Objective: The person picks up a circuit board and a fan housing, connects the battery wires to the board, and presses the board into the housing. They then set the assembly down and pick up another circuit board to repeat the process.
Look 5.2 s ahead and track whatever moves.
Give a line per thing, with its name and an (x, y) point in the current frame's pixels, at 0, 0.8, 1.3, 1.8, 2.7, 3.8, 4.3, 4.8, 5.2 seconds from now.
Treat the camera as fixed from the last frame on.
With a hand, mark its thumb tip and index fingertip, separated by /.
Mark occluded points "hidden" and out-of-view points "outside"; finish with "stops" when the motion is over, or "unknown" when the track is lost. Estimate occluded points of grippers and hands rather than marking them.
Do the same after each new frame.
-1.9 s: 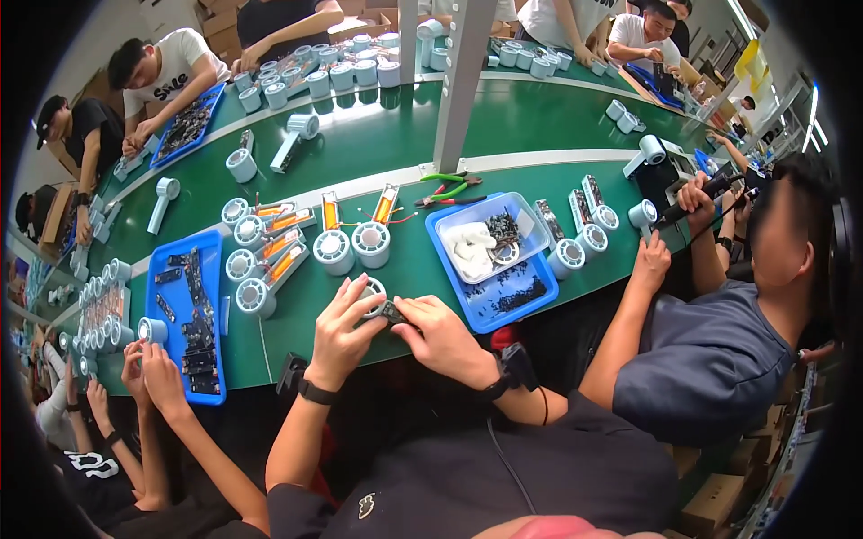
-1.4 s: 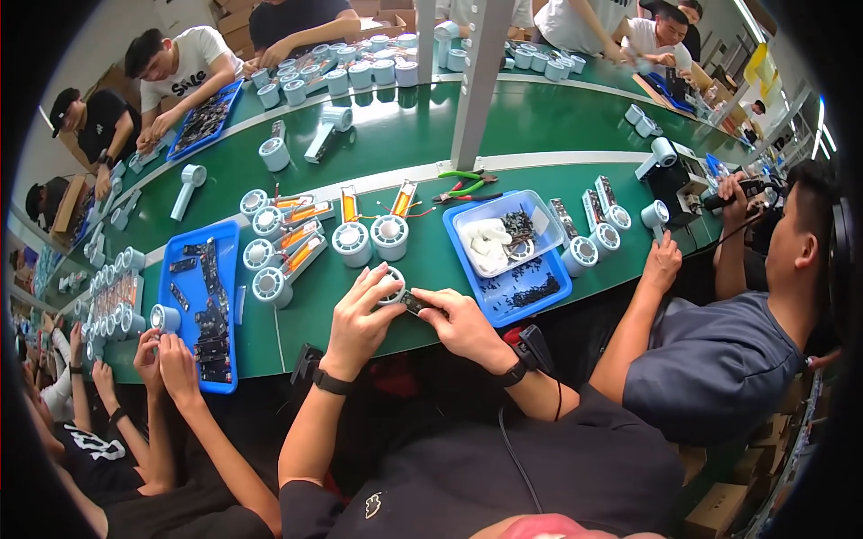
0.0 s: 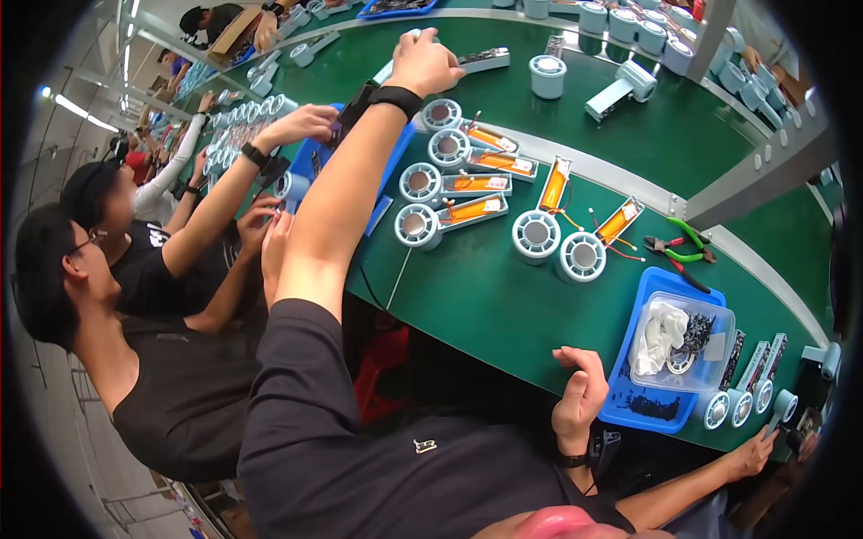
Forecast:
light blue fan housing with fitted circuit board: (456, 63) (485, 79) stops
light blue fan housing with orange battery: (452, 119) (537, 315) stops
narrow black circuit board: hidden hidden hidden (332, 200) (505, 341) (493, 332) (493, 332) (492, 324) (498, 324)
left hand: (463, 72)/(448, 68) (544, 316)/(559, 274) (354, 204)/(340, 205) (347, 217)/(333, 210) (520, 352)/(516, 306) (501, 338)/(513, 307) (500, 336)/(512, 306) (501, 329)/(512, 305) (506, 329)/(517, 307)
right hand: (580, 369)/(565, 349) (597, 348)/(581, 338) (588, 362)/(572, 355) (568, 367)/(563, 357) (532, 359)/(527, 335) (528, 343)/(528, 330) (552, 340)/(552, 329) (558, 335)/(556, 322) (559, 339)/(555, 323)

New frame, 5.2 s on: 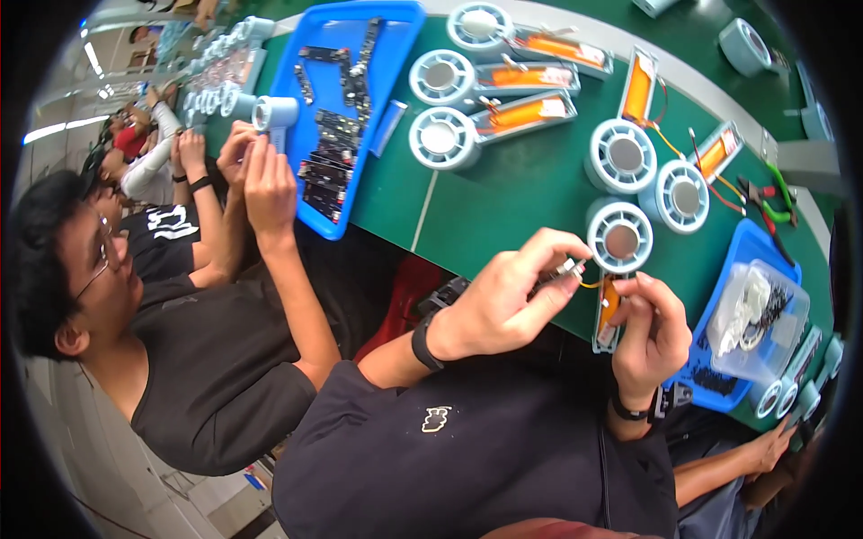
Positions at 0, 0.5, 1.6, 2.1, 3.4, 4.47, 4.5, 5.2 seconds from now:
right hand: (634, 297)/(633, 278) (609, 293)/(610, 276) (605, 284)/(613, 275) (605, 285)/(609, 277) (607, 283)/(612, 277) (615, 299)/(629, 283) (615, 299)/(628, 282) (607, 299)/(618, 288)

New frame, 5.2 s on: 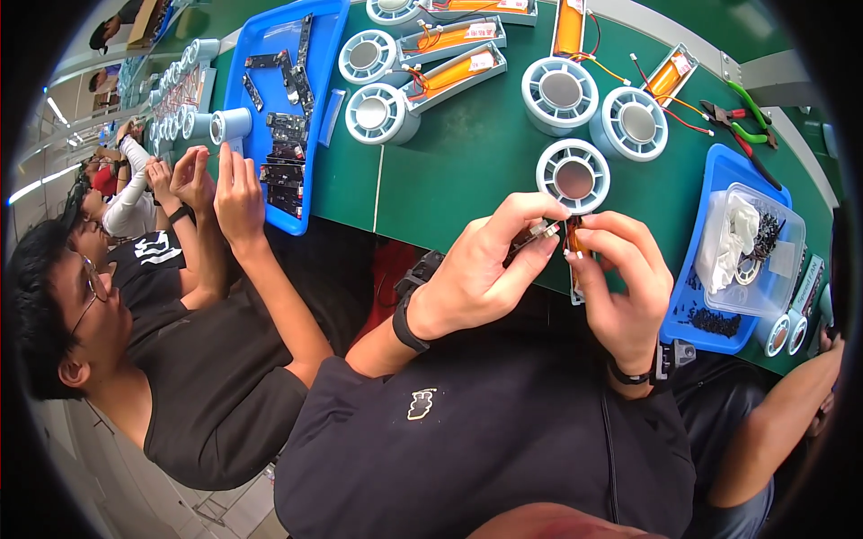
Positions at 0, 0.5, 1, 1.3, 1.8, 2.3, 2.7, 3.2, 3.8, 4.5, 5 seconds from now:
narrow black circuit board: (535, 234) (541, 236) (539, 233) (530, 248) (537, 246) (530, 253) (531, 255) (521, 224) (539, 231) (542, 231) (551, 237)
left hand: (545, 244)/(556, 212) (546, 251)/(566, 215) (537, 242)/(565, 214) (546, 248)/(574, 215) (548, 260)/(561, 223) (541, 262)/(560, 233) (541, 264)/(559, 240) (523, 238)/(532, 209) (545, 244)/(562, 212) (546, 245)/(556, 215) (548, 253)/(570, 215)
right hand: (579, 248)/(586, 233) (574, 239)/(578, 228) (562, 233)/(569, 227) (563, 231)/(578, 230) (573, 239)/(577, 231) (568, 232)/(581, 231) (567, 236)/(579, 236) (600, 251)/(611, 240) (586, 220)/(579, 215) (573, 232)/(576, 226) (575, 235)/(577, 228)

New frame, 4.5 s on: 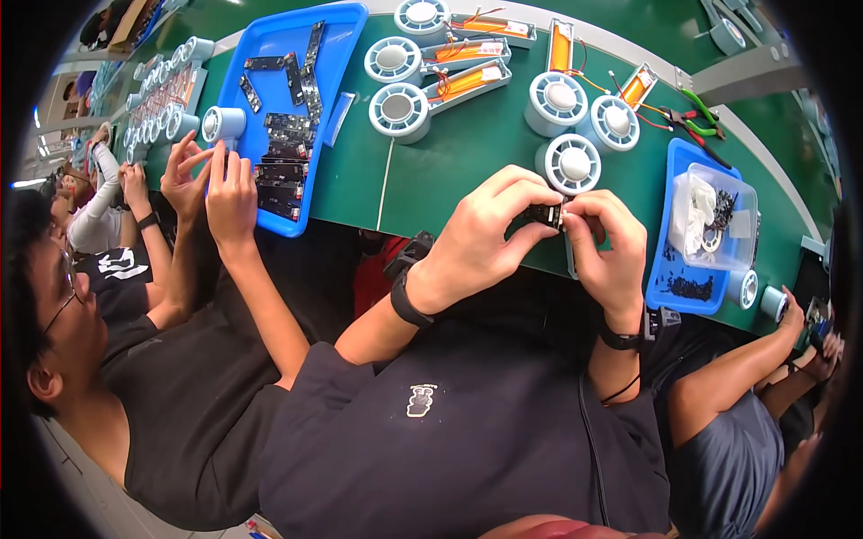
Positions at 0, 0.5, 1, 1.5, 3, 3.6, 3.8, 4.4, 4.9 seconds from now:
narrow black circuit board: (542, 216) (551, 220) (557, 228) (538, 214) (534, 193) (531, 171) (530, 171) (525, 168) (516, 173)
left hand: (545, 230)/(556, 199) (547, 236)/(568, 198) (558, 248)/(576, 204) (556, 236)/(573, 202) (543, 240)/(564, 208) (542, 230)/(561, 207) (542, 234)/(556, 210) (539, 231)/(558, 206) (528, 232)/(540, 210)
right hand: (566, 217)/(569, 211) (570, 217)/(573, 210) (569, 223)/(574, 216) (566, 228)/(569, 216) (565, 221)/(569, 204) (569, 214)/(566, 198) (567, 219)/(562, 199) (560, 220)/(565, 189) (556, 226)/(548, 213)

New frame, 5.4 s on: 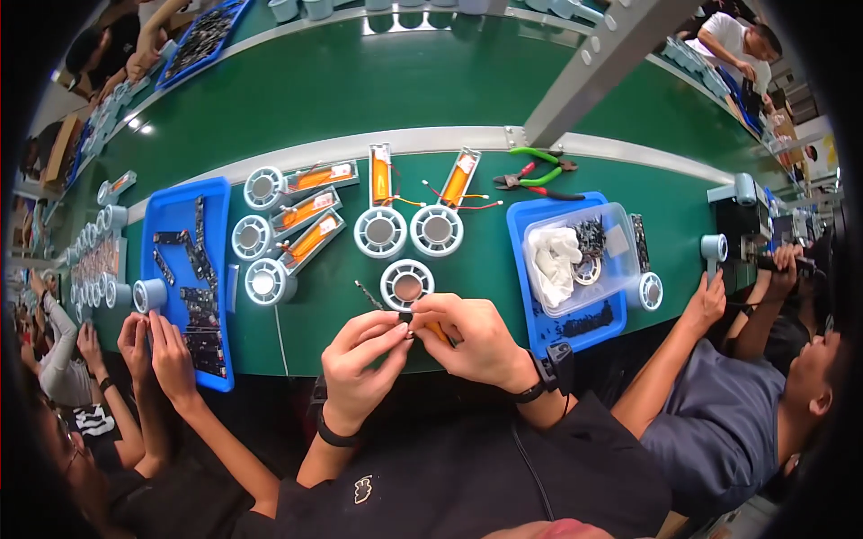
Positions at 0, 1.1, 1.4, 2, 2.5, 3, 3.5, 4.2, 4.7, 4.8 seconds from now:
light blue fan housing with orange battery: (414, 299) (413, 300) (414, 299) (418, 306) (431, 319) (436, 323) (432, 322) (426, 311) (422, 312) (419, 310)
narrow black circuit board: (375, 300) (366, 302) (368, 301) (413, 341) (447, 352) (466, 322) (459, 319) (462, 326) (456, 323) (454, 323)
left hand: (406, 342)/(407, 324) (401, 338)/(402, 324) (399, 334)/(401, 320) (412, 340)/(412, 318) (424, 320)/(436, 309) (433, 322)/(439, 316) (438, 328)/(441, 323) (432, 328)/(431, 315) (426, 332)/(419, 329) (424, 329)/(421, 324)
right hand: (420, 329)/(414, 306) (420, 331)/(406, 293) (423, 340)/(401, 299) (435, 351)/(434, 333) (443, 345)/(452, 332) (466, 329)/(474, 315) (467, 330)/(460, 311) (462, 328)/(461, 300) (449, 325)/(456, 304) (448, 323)/(454, 301)

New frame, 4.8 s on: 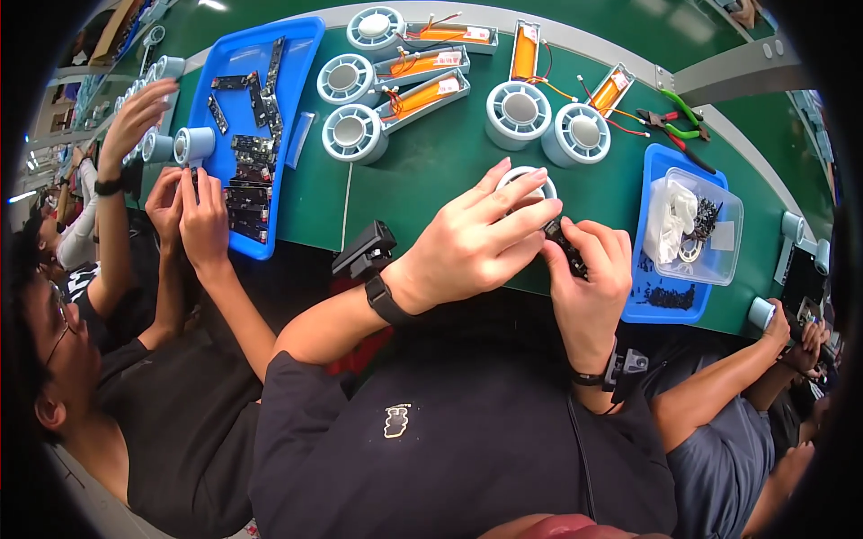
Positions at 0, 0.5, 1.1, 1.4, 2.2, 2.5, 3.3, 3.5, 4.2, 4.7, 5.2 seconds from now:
light blue fan housing with orange battery: (543, 220) (551, 225) outside outside outside outside hidden hidden hidden hidden hidden
light blue fan housing with orange battery: (409, 32) (409, 32) (409, 32) (409, 32) (560, 220) stops
narrow black circuit board: (566, 248) (568, 261) outside outside outside outside hidden hidden hidden hidden hidden
narrow black circuit board: hidden hidden hidden hidden hidden hidden (508, 263) (509, 253) (528, 257) stops
left hand: (527, 243)/(527, 236) (532, 243)/(528, 238) outside (419, 15)/(387, 3) (555, 219)/(581, 199) (452, 102)/(440, 80) (509, 266)/(510, 251) (520, 268)/(523, 247) (527, 259)/(542, 231) (525, 257)/(534, 250) (524, 263)/(535, 252)
right hand: (550, 246)/(566, 223) (572, 263)/(565, 229) (545, 297)/(551, 244) (548, 283)/(551, 252) (595, 260)/(580, 228) (590, 264)/(579, 234) (547, 264)/(554, 243) (540, 266)/(544, 249) (540, 246)/(551, 242) (536, 253)/(549, 247) (547, 271)/(574, 251)

